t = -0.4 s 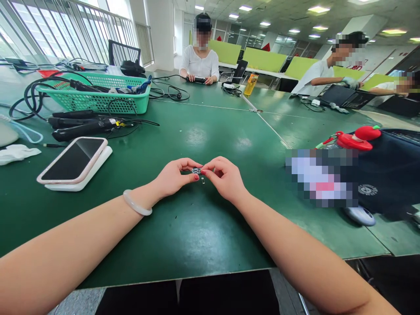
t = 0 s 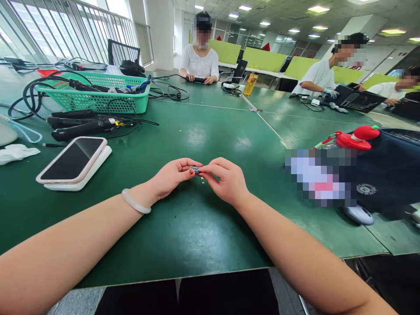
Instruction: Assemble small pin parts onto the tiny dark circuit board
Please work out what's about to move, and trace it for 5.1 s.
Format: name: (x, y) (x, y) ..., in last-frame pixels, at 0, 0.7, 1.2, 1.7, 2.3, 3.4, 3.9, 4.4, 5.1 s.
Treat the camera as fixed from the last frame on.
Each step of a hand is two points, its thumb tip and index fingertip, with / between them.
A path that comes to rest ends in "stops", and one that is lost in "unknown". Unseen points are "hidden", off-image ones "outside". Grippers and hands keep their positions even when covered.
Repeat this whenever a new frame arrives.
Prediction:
left hand: (198, 171)/(201, 167) (202, 173)/(201, 169) (202, 177)/(201, 169) (203, 181)/(202, 174) (203, 179)/(202, 172) (159, 156)/(162, 152) unknown
right hand: (202, 172)/(198, 171) (204, 181)/(206, 184) (205, 183)/(205, 186) (206, 172)/(204, 175) (205, 173)/(204, 173) (200, 174)/(200, 175) (205, 171)/(204, 175) (206, 171)/(204, 176) (202, 178)/(200, 181)

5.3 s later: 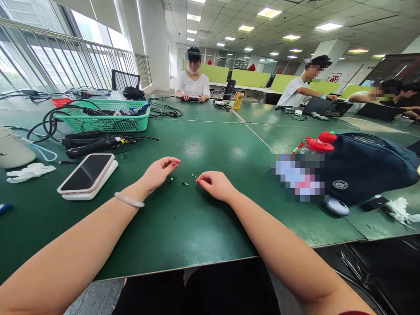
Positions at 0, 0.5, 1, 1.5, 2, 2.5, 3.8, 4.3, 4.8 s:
tiny dark circuit board: hidden hidden hidden hidden (197, 185) (192, 178) (197, 178) (196, 180) (191, 177)
left hand: (180, 163)/(181, 163) (187, 169)/(188, 170) (185, 173)/(188, 175) (191, 174)/(195, 177) (200, 178)/(204, 181) (194, 174)/(197, 171) (198, 185)/(201, 173) (197, 186)/(200, 171) (191, 182)/(197, 173)
right hand: (199, 181)/(198, 184) (191, 191)/(189, 174) (195, 188)/(186, 181) (197, 189)/(191, 184) (199, 194)/(201, 191) (201, 185)/(203, 182) (202, 180)/(202, 175) (202, 181)/(200, 175) (199, 187)/(198, 184)

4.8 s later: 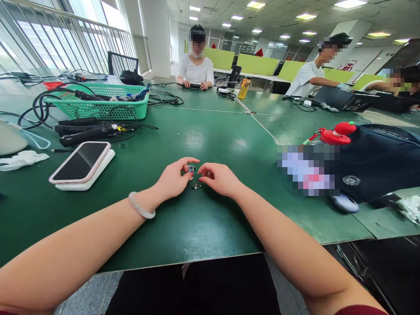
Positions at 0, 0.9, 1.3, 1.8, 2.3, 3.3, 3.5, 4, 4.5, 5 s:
left hand: (191, 174)/(198, 164) (191, 172)/(194, 166) (196, 176)/(193, 170) (197, 178)/(194, 172) (197, 178)/(195, 172) (191, 177)/(190, 171) (191, 178)/(190, 172) (197, 180)/(192, 175) (199, 182)/(194, 176) (195, 179)/(191, 174)
right hand: (201, 179)/(199, 176) (199, 176)/(198, 179) (201, 170)/(199, 173) (198, 172)/(196, 172) (198, 171)/(199, 177) (198, 185)/(197, 184) (197, 184)/(198, 185) (199, 173)/(199, 177) stops

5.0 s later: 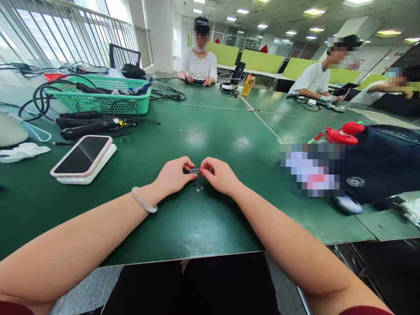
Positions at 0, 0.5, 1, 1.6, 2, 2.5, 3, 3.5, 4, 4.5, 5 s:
tiny dark circuit board: (194, 171) (191, 168) (197, 164) (197, 161) (198, 165) (198, 170) (197, 172) (197, 171) (198, 168) (193, 164) hidden
small silver pin part: (198, 190) (198, 190) (198, 190) (198, 190) (198, 190) (202, 182) hidden hidden hidden hidden hidden
small dark pin part: (194, 184) (195, 179) (201, 164) hidden hidden hidden hidden hidden hidden hidden hidden
left hand: (197, 175)/(193, 170) (193, 172)/(190, 167) (202, 171)/(196, 166) (201, 165)/(194, 161) (202, 170)/(197, 164) (202, 176)/(198, 168) (203, 178)/(196, 171) (203, 178)/(197, 171) (202, 173)/(200, 166) (196, 164)/(198, 159) (134, 151)/(138, 148)
right hand: (201, 171)/(202, 173) (197, 178)/(196, 179) (202, 165)/(202, 166) (202, 181)/(202, 175) (202, 182)/(204, 184) (204, 180)/(205, 183) (203, 171)/(200, 174) (203, 172)/(201, 173) (202, 172)/(203, 171) (197, 171)/(198, 169) (206, 165)/(204, 168)

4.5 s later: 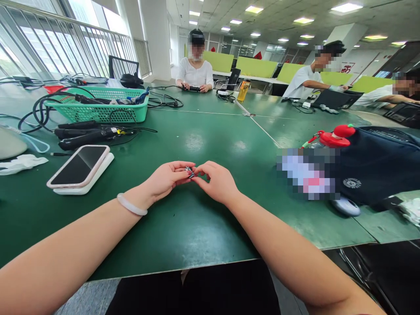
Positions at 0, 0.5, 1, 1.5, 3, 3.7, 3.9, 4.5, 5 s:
left hand: (193, 171)/(195, 166) (132, 159)/(136, 156) (133, 156)/(132, 153) (144, 159)/(141, 159) (191, 171)/(195, 176) (194, 172)/(196, 166) (194, 177)/(198, 169) (194, 180)/(201, 165) (195, 178)/(197, 163)
right hand: (194, 178)/(195, 176) (203, 172)/(201, 175) (203, 173)/(201, 177) (202, 175)/(200, 179) (203, 171)/(202, 173) (199, 175)/(202, 173) stops

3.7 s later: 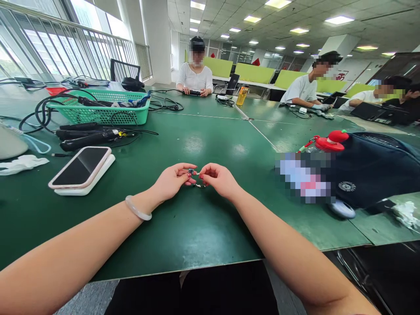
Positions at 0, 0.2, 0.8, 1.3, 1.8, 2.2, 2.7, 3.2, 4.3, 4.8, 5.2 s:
tiny dark circuit board: (192, 171) (195, 175) (196, 177) (194, 175) (191, 173) (189, 176) (191, 181) (191, 179) stops
left hand: (194, 174)/(196, 168) (195, 179)/(198, 171) (194, 181)/(201, 167) (195, 180)/(198, 165) (194, 176)/(197, 169) (194, 180)/(196, 173) (198, 187)/(195, 180) (197, 187)/(196, 180) (189, 181)/(190, 176) stops
right hand: (200, 177)/(202, 175) (198, 180)/(200, 177) (199, 180)/(198, 176) (199, 178)/(196, 180) (198, 185)/(199, 186) (202, 178)/(202, 182) (196, 178)/(197, 182) stops

